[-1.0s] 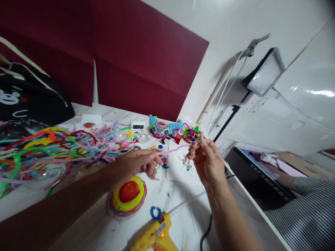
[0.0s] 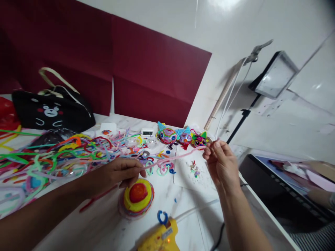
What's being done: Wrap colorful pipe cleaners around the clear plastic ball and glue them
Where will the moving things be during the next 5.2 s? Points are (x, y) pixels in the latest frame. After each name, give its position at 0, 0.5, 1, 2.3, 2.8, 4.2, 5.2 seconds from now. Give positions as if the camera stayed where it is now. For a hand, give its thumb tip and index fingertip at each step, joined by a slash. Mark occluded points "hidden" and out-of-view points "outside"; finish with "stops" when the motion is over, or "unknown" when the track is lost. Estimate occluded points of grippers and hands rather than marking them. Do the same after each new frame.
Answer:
pink pipe cleaner: (178, 157) (178, 156) (172, 152) (183, 148) (222, 154) (173, 186) (149, 216)
plastic ball half wrapped in colorful stripes: (137, 198) (137, 198) (137, 198) (137, 198) (137, 198) (137, 191) (138, 175)
left hand: (142, 168)/(144, 178) (131, 171)/(143, 168) (124, 166)/(133, 166) (132, 166)/(136, 164) (141, 192)/(142, 173) (135, 206)/(139, 163) (133, 190)/(126, 151)
right hand: (215, 142)/(215, 145) (211, 143)/(213, 145) (210, 143)/(212, 146) (221, 143)/(224, 140) (239, 142)/(242, 138) (184, 152)/(186, 152) (143, 199)/(151, 186)

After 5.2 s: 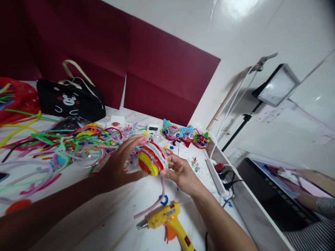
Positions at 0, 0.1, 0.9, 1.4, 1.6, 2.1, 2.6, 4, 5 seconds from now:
plastic ball half wrapped in colorful stripes: (153, 158) (156, 160) (178, 166) (175, 164) (171, 164) (169, 166) (170, 165) (170, 169) (170, 171)
left hand: (147, 170)/(144, 138) (149, 159)/(147, 136) (173, 160)/(173, 154) (161, 147)/(168, 144) (169, 156)/(173, 150) (169, 157)/(167, 160) (168, 158)/(165, 161) (169, 163)/(164, 167) (167, 162)/(166, 166)
right hand: (159, 176)/(164, 168) (163, 176)/(167, 170) (186, 175)/(186, 163) (181, 174)/(183, 166) (174, 170)/(176, 165) (169, 173)/(173, 164) (178, 166)/(176, 164) (179, 170)/(178, 167) (180, 170)/(177, 165)

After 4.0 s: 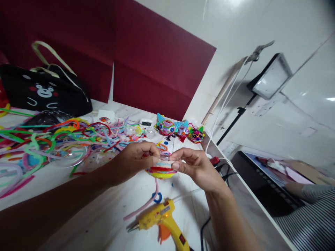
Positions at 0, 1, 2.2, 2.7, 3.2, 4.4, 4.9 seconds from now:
left hand: (160, 159)/(155, 163) (158, 158)/(157, 162) (158, 162)/(159, 169) (155, 163)/(154, 170) (156, 165)/(155, 172) (157, 159)/(158, 162) (155, 159)/(156, 162)
right hand: (171, 166)/(170, 163) (172, 166)/(170, 161) (164, 168)/(165, 168) (162, 168)/(165, 169) (160, 170)/(162, 172) (168, 162)/(166, 162) (165, 162)/(165, 161)

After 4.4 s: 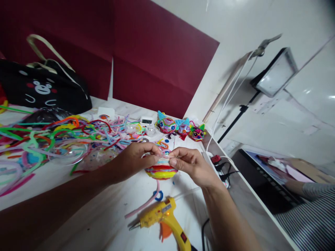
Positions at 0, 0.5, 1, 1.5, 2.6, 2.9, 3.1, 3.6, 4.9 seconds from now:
plastic ball half wrapped in colorful stripes: (161, 167) (161, 164) (164, 161) (167, 161) (164, 158) (165, 159) (162, 161) (162, 158) (160, 161)
left hand: (158, 158)/(159, 160) (156, 158)/(158, 161) (157, 152)/(155, 152) (154, 150)/(158, 149) (153, 149)/(157, 149) (158, 150)/(164, 147) (163, 159)/(163, 158) (157, 151)/(155, 155) (160, 157)/(158, 162)
right hand: (169, 161)/(167, 161) (167, 161)/(166, 160) (182, 163)/(174, 152) (186, 163)/(181, 159) (184, 161)/(178, 155) (176, 160)/(170, 157) (169, 164)/(163, 159) (170, 167)/(169, 153) (166, 166)/(163, 161)

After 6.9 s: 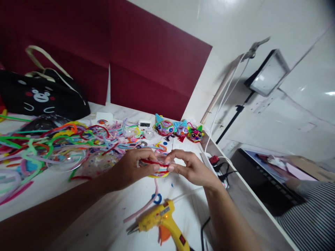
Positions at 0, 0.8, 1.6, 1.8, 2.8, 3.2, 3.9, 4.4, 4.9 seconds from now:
pink pipe cleaner: (157, 189) (154, 190) (155, 188) (156, 189) (157, 184) stops
plastic ball half wrapped in colorful stripes: (157, 166) (156, 165) (156, 166) (157, 166) (163, 158) (162, 159) (172, 155) (170, 156) (165, 159)
left hand: (159, 165)/(156, 168) (155, 160)/(154, 166) (155, 161)/(155, 167) (155, 162)/(156, 167) (160, 157)/(161, 161) (162, 159)/(162, 165) (169, 154)/(168, 159) (166, 154)/(166, 157) (164, 155)/(164, 159)
right hand: (166, 168)/(165, 165) (168, 167)/(167, 164) (164, 166)/(161, 164) (163, 167)/(162, 165) (167, 158)/(167, 159) (166, 160)/(164, 162) (174, 153)/(172, 156) (175, 154)/(173, 157) (168, 154)/(168, 160)

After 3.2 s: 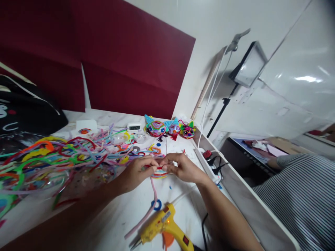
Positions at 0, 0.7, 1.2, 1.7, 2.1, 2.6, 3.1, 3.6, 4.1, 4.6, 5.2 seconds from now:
pink pipe cleaner: (155, 195) (159, 193) (159, 192) (157, 193) (155, 190) (154, 189) (151, 187) (150, 186) (152, 186) (155, 184) (155, 185)
plastic ball half wrapped in colorful stripes: (158, 167) (168, 162) (165, 162) (161, 166) (158, 164) (158, 165) (160, 168) (161, 168) (160, 167) (159, 163) (159, 162)
left hand: (157, 167)/(158, 173) (165, 161)/(164, 166) (161, 160)/(161, 164) (159, 162)/(160, 165) (157, 161)/(155, 168) (155, 159)/(159, 164) (152, 158)/(161, 160) (150, 157)/(160, 154) (153, 158)/(161, 159) (153, 153)/(153, 157) (149, 152)/(155, 155)
right hand: (162, 168)/(160, 169) (169, 160)/(168, 162) (170, 159)/(169, 163) (163, 161)/(164, 166) (163, 163)/(161, 165) (164, 161)/(165, 165) (172, 163)/(171, 165) (176, 161)/(174, 163) (174, 160)/(173, 162) (176, 160)/(169, 156) (175, 162)/(174, 161)

